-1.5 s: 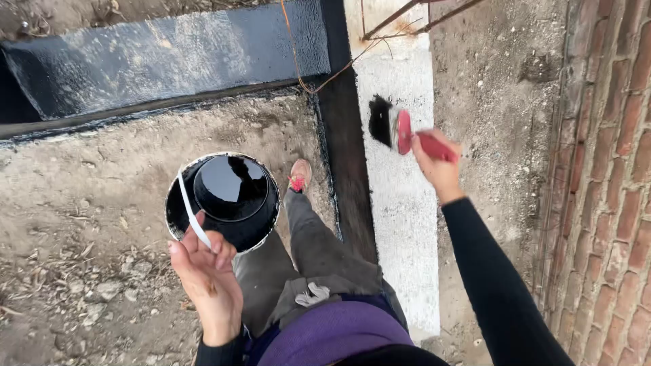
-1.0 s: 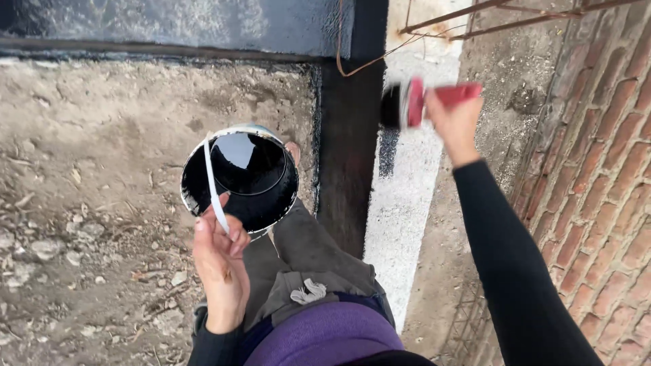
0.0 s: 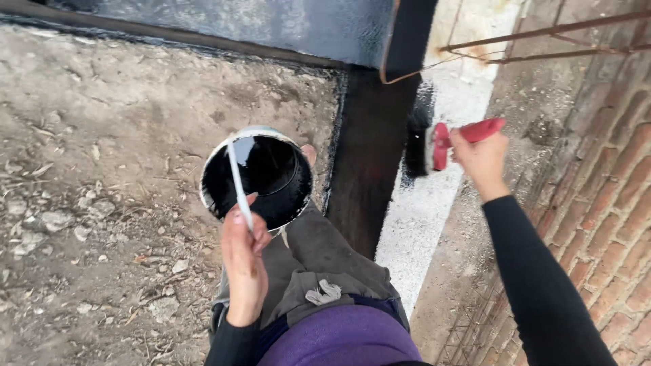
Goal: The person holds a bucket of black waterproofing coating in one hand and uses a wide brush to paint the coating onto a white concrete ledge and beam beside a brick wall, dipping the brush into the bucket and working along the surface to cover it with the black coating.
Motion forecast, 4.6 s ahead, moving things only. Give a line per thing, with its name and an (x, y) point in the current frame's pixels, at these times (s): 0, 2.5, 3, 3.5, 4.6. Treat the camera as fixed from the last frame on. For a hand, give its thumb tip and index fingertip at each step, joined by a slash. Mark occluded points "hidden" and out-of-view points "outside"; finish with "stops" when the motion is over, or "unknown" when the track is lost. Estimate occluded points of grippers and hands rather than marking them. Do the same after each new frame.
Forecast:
white bucket of black coating: (255, 180) hidden hidden (247, 152) (368, 309)
wide red-handled paintbrush: (441, 146) (438, 285) (468, 290) (589, 279) hidden
right hand: (452, 125)/(459, 131) (445, 307)/(437, 299) (479, 313)/(472, 306) (599, 294)/(591, 289) (374, 250)/(380, 240)

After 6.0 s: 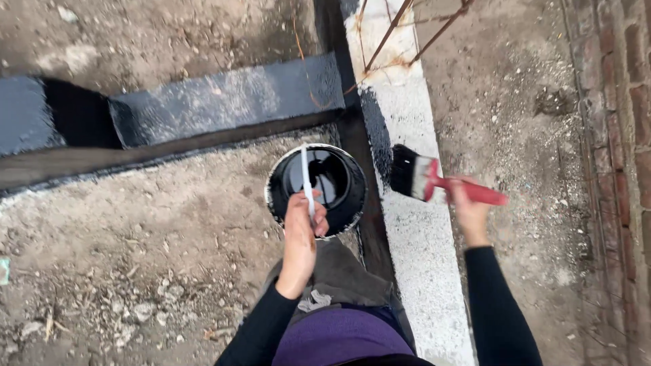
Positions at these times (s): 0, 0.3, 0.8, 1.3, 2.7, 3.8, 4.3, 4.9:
white bucket of black coating: (316, 190) (271, 207) (216, 188) (209, 162) (210, 151) (217, 152) (222, 156) (224, 163)
wide red-handled paintbrush: (432, 180) (413, 246) (356, 72) (370, 160) (355, 25) (400, 171) (364, 74) (351, 115)
left hand: (300, 200)/(320, 197) (258, 217)/(270, 210) (196, 212)/(208, 207) (186, 185)/(203, 185) (191, 173)/(204, 176) (198, 172)/(211, 175) (200, 175)/(210, 176) (203, 184)/(215, 187)
right hand: (455, 182)/(453, 180) (420, 243)/(422, 241) (362, 68)/(367, 70) (376, 151)/(380, 152) (361, 8)/(366, 9) (402, 158)/(408, 161) (372, 74)/(371, 80) (353, 114)/(356, 115)

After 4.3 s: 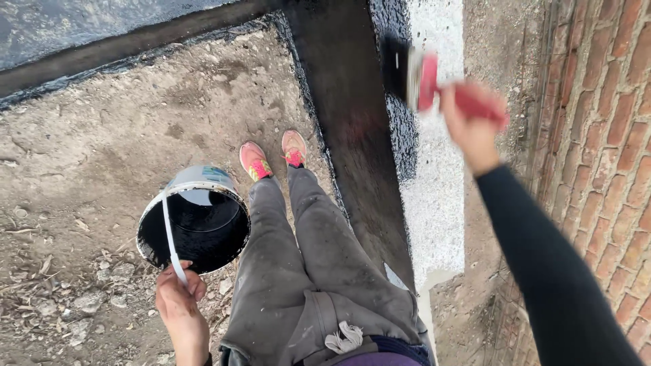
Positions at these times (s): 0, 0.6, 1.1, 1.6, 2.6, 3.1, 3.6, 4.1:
white bucket of black coating: (194, 222) (202, 236) (217, 277) (208, 289) (204, 264) (190, 252) (173, 238) (139, 208)
wide red-handled paintbrush: (429, 83) (406, 156) (418, 253) (397, 66) (418, 112) (448, 183) outside outside
left hand: (170, 277)/(185, 265) (182, 290)/(199, 281) (194, 320)/(209, 306) (185, 337)/(199, 321) (177, 305)/(193, 296) unknown
right hand: (445, 88)/(439, 96) (411, 157)/(413, 156) (416, 247)/(421, 244) (411, 60)/(433, 55) (431, 122)/(433, 119) (464, 179)/(462, 178) outside outside

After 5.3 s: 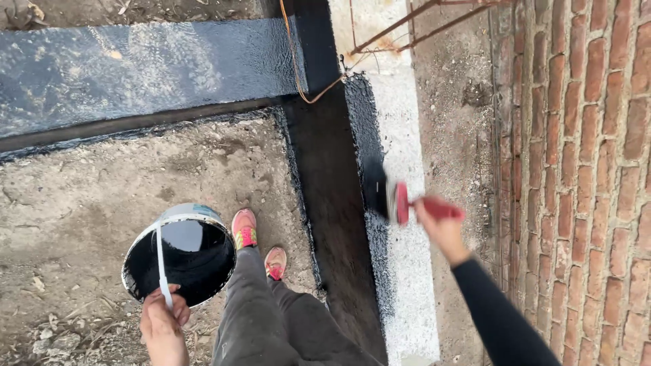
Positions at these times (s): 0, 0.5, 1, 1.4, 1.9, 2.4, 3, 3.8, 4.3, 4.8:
white bucket of black coating: (180, 257) (183, 268) (179, 258) (180, 243) (247, 286) (300, 357) outside outside (407, 302) (390, 319)
wide red-handled paintbrush: (403, 203) (412, 168) (393, 152) (406, 336) (449, 345) (359, 350) (343, 351) (439, 347) (471, 337) outside
left hand: (156, 297)/(173, 290) (159, 297)/(175, 289) (153, 295)/(172, 289) (159, 280)/(174, 276) (227, 319)/(243, 309) outside outside outside (400, 346)/(402, 328) (387, 360)/(390, 343)
right hand: (416, 205)/(414, 201) (430, 170)/(425, 171) (405, 156)/(406, 153) (413, 335)/(414, 334) (481, 362)/(473, 354) (381, 353)/(381, 347) (348, 360)/(349, 350) (482, 342)/(464, 342) (494, 353)/(491, 346) outside

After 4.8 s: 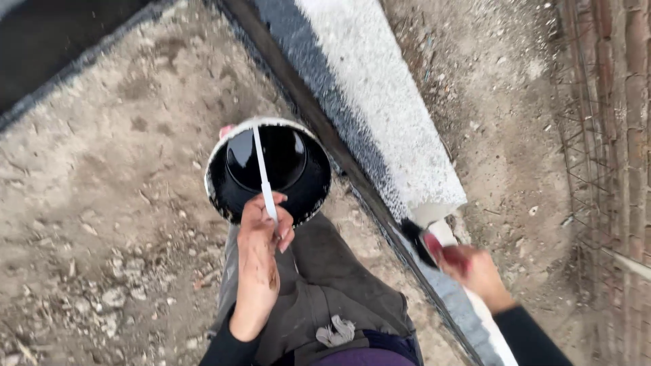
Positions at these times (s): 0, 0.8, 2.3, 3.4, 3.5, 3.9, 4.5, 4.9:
white bucket of black coating: (267, 173) (263, 188) (294, 155) (275, 207) (274, 203) (275, 209) (265, 229) (262, 226)
wide red-handled paintbrush: (435, 250) (434, 224) (459, 166) (373, 72) (397, 110) (407, 127) (429, 178) (396, 109)
left hand: (266, 217)/(280, 199) (273, 225)/(289, 216) (281, 182)/(301, 177) (275, 244)/(288, 234) (275, 244)/(289, 235) (276, 248)/(290, 242) (269, 258)/(283, 253) (266, 265)/(279, 257)
right hand: (438, 253)/(440, 246) (446, 240)/(451, 233) (506, 159)/(489, 163) (386, 75)/(390, 72) (409, 116)/(410, 114) (416, 120)/(419, 120) (434, 183)/(438, 183) (404, 119)/(408, 118)

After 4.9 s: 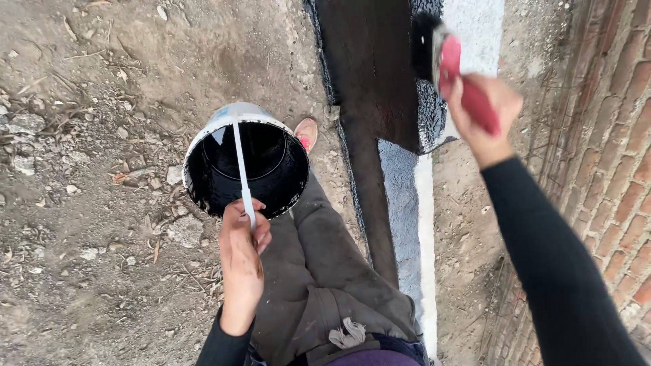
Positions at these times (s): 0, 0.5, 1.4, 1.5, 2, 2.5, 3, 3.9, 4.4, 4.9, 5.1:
white bucket of black coating: (246, 164) (249, 167) (242, 198) (243, 208) (217, 216) (218, 220) (211, 223) (206, 237) (208, 231) (207, 224) (212, 216)
wide red-handled paintbrush: (451, 68) (473, 157) (433, 99) (431, 121) (442, 140) (451, 181) (459, 20) (429, 167) (452, 187) (458, 173) (455, 89)
left hand: (243, 217)/(260, 210) (242, 219)/(258, 213) (206, 249)/(230, 237) (201, 253)/(224, 241) (183, 267)/(201, 255) (179, 274)/(198, 258) (173, 285)/(192, 272) (175, 293)/(193, 277) (175, 292)/(192, 276) (173, 282)/(193, 268) (178, 280)/(198, 266)
right hand: (454, 84)/(458, 84) (483, 168)/(486, 166) (437, 113)/(443, 111) (436, 134)/(439, 133) (452, 124)/(465, 118) (460, 182)/(461, 178) (472, 31)/(482, 28) (441, 179)/(443, 173) (453, 194)/(459, 189) (469, 172)/(473, 167) (473, 82)/(501, 72)

